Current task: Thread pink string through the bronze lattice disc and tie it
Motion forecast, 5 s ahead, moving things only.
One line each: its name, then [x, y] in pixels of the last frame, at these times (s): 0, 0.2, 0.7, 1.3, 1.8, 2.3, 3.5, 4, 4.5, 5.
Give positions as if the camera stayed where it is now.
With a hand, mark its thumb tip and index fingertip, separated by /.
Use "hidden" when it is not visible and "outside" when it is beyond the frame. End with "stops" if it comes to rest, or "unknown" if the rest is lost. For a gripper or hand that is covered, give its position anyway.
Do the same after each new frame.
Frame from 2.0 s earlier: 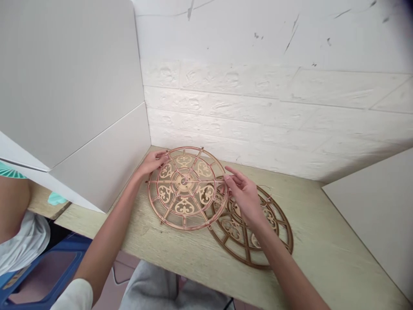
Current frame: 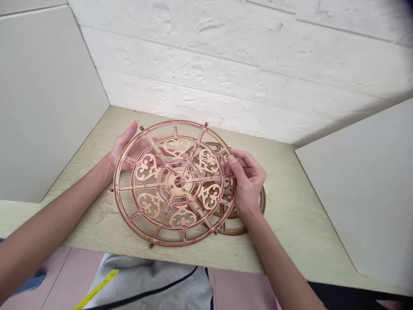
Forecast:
bronze lattice disc with rim tabs and pink threading: [176, 183] [174, 183] [178, 207] [177, 212] [177, 212] [177, 214] [177, 218] [178, 218] [180, 218] [183, 219]
left hand: [137, 116]/[174, 136] [138, 113]/[176, 133] [143, 129]/[175, 148] [149, 154]/[176, 156] [150, 152]/[184, 153] [149, 152]/[185, 152] [150, 153]/[177, 153] [151, 154]/[179, 155] [153, 155]/[181, 157] [154, 156]/[181, 161]
right hand: [229, 157]/[227, 153] [228, 156]/[226, 153] [219, 160]/[214, 157] [216, 165]/[211, 161] [217, 165]/[210, 161] [217, 166]/[211, 161] [215, 167]/[208, 163] [214, 167]/[208, 164] stops

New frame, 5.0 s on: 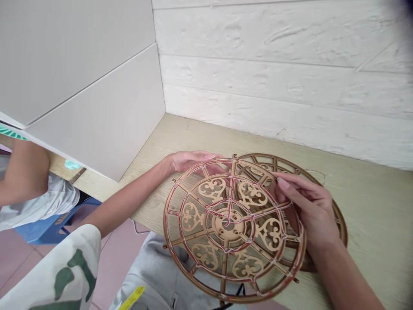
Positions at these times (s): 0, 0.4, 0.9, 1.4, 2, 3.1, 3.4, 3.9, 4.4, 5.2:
bronze lattice disc with rim tabs and pink threading: [232, 225] [230, 226] [229, 225] [229, 224] [230, 219] [230, 216] [231, 216] [232, 214] [234, 213] [239, 186]
left hand: [210, 159]/[232, 167] [212, 158]/[234, 168] [216, 159]/[236, 168] [213, 158]/[235, 168] [218, 159]/[239, 168] [217, 160]/[238, 166] [217, 159]/[239, 166] [218, 158]/[237, 164] [221, 158]/[238, 163] [214, 143]/[216, 140]
right hand: [275, 182]/[270, 177] [273, 182]/[271, 176] [271, 181]/[270, 175] [274, 181]/[270, 175] [275, 179]/[272, 174] [276, 179]/[271, 173] [276, 177]/[272, 173] [278, 176]/[271, 171] [279, 174]/[272, 170] [297, 166]/[291, 163]

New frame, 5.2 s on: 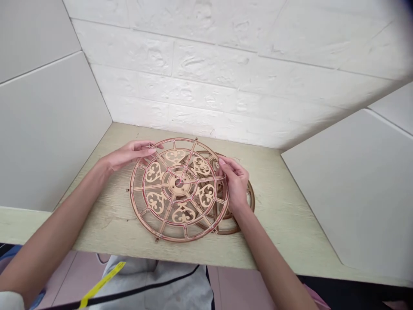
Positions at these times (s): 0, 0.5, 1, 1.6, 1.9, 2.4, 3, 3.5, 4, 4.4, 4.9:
bronze lattice disc with rim tabs and pink threading: [179, 185] [153, 161] [139, 147] [138, 154] [139, 155] [135, 154] stops
plain bronze lattice disc: [216, 191] [216, 191] [216, 191] [216, 191] [216, 191] [216, 191] [213, 187] [216, 183] [199, 188] [199, 193] [198, 195]
thin pink string: hidden hidden hidden hidden hidden hidden hidden hidden [212, 158] [200, 167] [212, 163]
left hand: [157, 152]/[162, 148] [129, 127]/[131, 127] [106, 125]/[111, 122] [116, 134]/[109, 131] [126, 138]/[119, 132] [166, 165]/[171, 152] [159, 166]/[169, 148] [178, 143]/[181, 138] [174, 149]/[181, 146] [181, 156]/[180, 149] [179, 161]/[180, 152]
right hand: [217, 161]/[215, 159] [215, 162]/[210, 158] [224, 158]/[218, 158] [220, 159]/[214, 160] [217, 160]/[211, 161] [240, 163]/[240, 160] [240, 166]/[238, 170] [252, 147]/[245, 155] [219, 162]/[211, 156] [205, 169]/[203, 168] [218, 163]/[215, 162]

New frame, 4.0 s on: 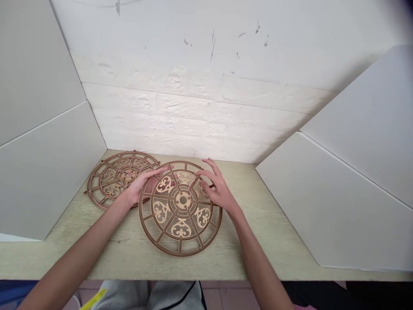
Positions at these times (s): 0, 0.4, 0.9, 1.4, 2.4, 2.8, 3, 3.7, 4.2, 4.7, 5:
plain bronze lattice disc: [182, 202] [182, 206] [183, 209] [188, 210] stops
thin pink string: [196, 177] [187, 185] [194, 181] [187, 184] [182, 187] [183, 187] [183, 186] [183, 183] [184, 184] [181, 187] [185, 185]
left hand: [163, 171]/[170, 168] [169, 177]/[170, 171] [169, 181]/[170, 173] [170, 183]/[169, 176] [180, 189]/[182, 188] [181, 190]/[183, 188] [180, 188]/[183, 185] [179, 185]/[183, 183] [178, 185]/[183, 184] [178, 184]/[181, 184] [183, 184]/[184, 186]
right hand: [202, 180]/[195, 175] [190, 186]/[189, 186] [199, 181]/[194, 180] [192, 185]/[186, 184] [184, 189]/[182, 185] [185, 185]/[187, 189] [186, 184]/[187, 188] [185, 187]/[182, 185] [185, 186]/[182, 189] [182, 189]/[179, 187] [187, 185]/[189, 182]

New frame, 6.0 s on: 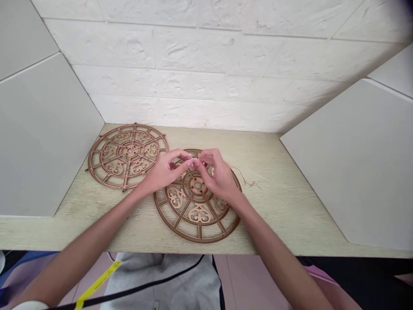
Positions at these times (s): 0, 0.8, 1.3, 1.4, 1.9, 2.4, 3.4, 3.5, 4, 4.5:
right hand: [196, 162]/[199, 160] [194, 163]/[190, 161] [194, 165]/[190, 167] [194, 166]/[189, 167] [194, 164]/[189, 165] [192, 162]/[192, 162] [194, 162]/[191, 156] stops

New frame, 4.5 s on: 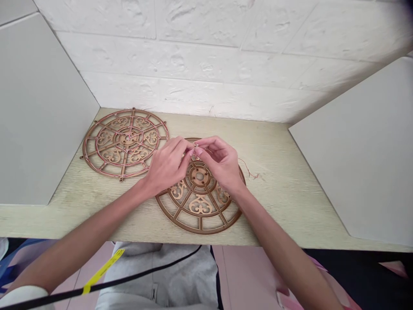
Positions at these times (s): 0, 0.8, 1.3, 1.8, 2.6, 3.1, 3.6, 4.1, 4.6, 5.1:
left hand: [191, 151]/[190, 153] [194, 149]/[193, 152] [202, 152]/[200, 156] [195, 153]/[195, 153] [195, 153]/[195, 151] [197, 157]/[196, 155] [199, 152]/[199, 153] [199, 152]/[201, 157] [198, 150]/[197, 155] [200, 151]/[197, 155]
right hand: [194, 150]/[195, 146] [197, 148]/[196, 145] [200, 148]/[201, 149] [200, 148]/[201, 150] [198, 148]/[201, 153] [197, 148]/[201, 155] [199, 146]/[200, 149] [198, 147]/[199, 150] [195, 151]/[194, 146] [196, 149]/[192, 147]

